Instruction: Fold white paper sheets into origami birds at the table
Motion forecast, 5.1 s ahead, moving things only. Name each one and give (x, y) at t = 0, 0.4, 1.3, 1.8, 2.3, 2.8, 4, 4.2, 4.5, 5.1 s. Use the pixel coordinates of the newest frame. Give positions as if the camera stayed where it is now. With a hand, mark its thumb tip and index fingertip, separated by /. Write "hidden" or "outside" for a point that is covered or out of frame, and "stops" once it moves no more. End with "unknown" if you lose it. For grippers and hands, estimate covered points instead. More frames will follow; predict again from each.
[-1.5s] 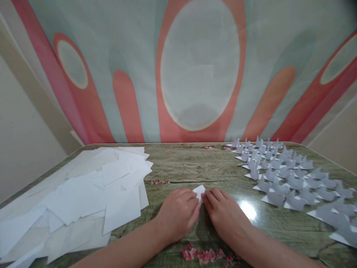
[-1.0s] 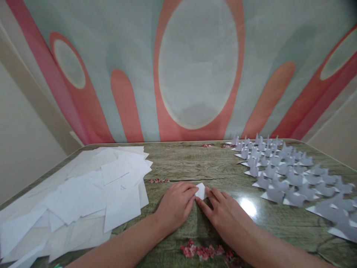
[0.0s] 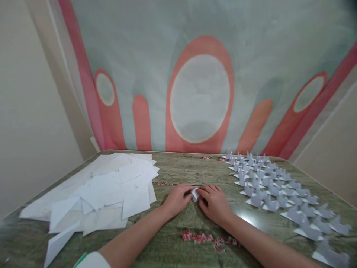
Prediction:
small folded white paper: (195, 194) (195, 211) (199, 229) (199, 229) (199, 230) (199, 230) (202, 230) (201, 231) (203, 229) (202, 228)
left hand: (193, 195)/(198, 189) (194, 211)/(197, 202) (193, 224)/(201, 221) (192, 227)/(200, 221) (196, 227)/(198, 219) (194, 226)/(199, 219) (199, 226)/(198, 218) (198, 227)/(198, 218) (200, 228)/(199, 218) (199, 226)/(198, 222)
right hand: (201, 197)/(196, 192) (203, 208)/(196, 206) (203, 222)/(197, 223) (202, 222)/(197, 222) (202, 223)/(197, 223) (201, 223)/(197, 223) (202, 224)/(198, 227) (204, 225)/(198, 226) (207, 227)/(200, 229) (201, 220)/(200, 226)

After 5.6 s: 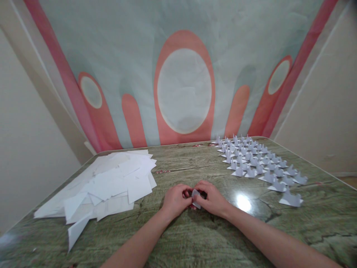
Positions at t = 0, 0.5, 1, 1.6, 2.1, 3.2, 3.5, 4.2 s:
left hand: (191, 199)/(193, 193) (191, 199)/(193, 194) (192, 198)/(193, 196) (190, 195)/(193, 198) (191, 195)/(193, 197) (190, 195)/(192, 201) (191, 194)/(193, 199) (193, 194)/(194, 198)

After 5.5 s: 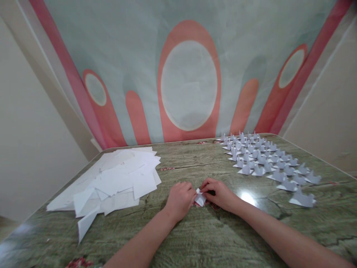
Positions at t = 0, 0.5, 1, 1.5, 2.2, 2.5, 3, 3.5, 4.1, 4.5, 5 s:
small folded white paper: (200, 198) (200, 197) (198, 198) (199, 197) (201, 197) (200, 196) (199, 194) stops
left hand: (197, 196)/(195, 198) (194, 201)/(195, 199) (194, 199)/(197, 198) (193, 200)/(197, 197) (194, 195)/(197, 195) (198, 197)/(201, 191) stops
right hand: (205, 194)/(199, 196) (210, 199)/(199, 200) (204, 204)/(203, 204) (207, 212)/(200, 207) (203, 200)/(205, 194) (203, 200)/(204, 194) (203, 193)/(202, 185) (204, 192)/(201, 194) (203, 198)/(198, 195) (208, 187)/(203, 183) (206, 189)/(203, 186)

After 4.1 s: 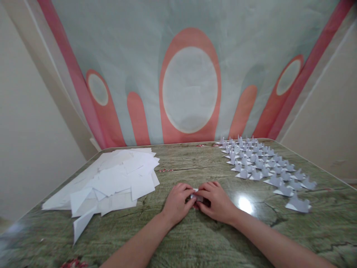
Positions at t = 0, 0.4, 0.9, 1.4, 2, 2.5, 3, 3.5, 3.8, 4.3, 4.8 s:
right hand: (201, 201)/(196, 198) (206, 190)/(201, 186) (204, 192)/(201, 188) (205, 192)/(201, 188) (205, 192)/(201, 183) (205, 193)/(201, 184) (206, 193)/(201, 184) (204, 195)/(200, 191) (203, 194)/(199, 194) (203, 196)/(197, 195) (200, 193)/(197, 194)

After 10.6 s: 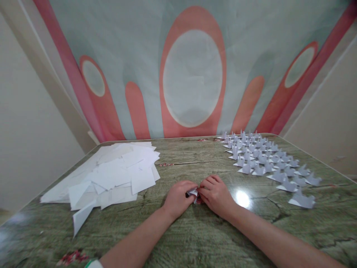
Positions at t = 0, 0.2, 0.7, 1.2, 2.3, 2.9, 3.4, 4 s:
left hand: (194, 195)/(200, 189) (195, 196)/(199, 194) (195, 197)/(197, 197) (196, 198)/(198, 196) (197, 202)/(200, 196) (190, 212)/(202, 201) (189, 213)/(201, 204) (189, 204)/(198, 195)
right hand: (198, 192)/(199, 194) (199, 192)/(200, 196) (200, 193)/(201, 196) (200, 194)/(202, 198) (204, 193)/(201, 194) (204, 196)/(201, 193) (205, 199)/(201, 197) (202, 190)/(198, 192)

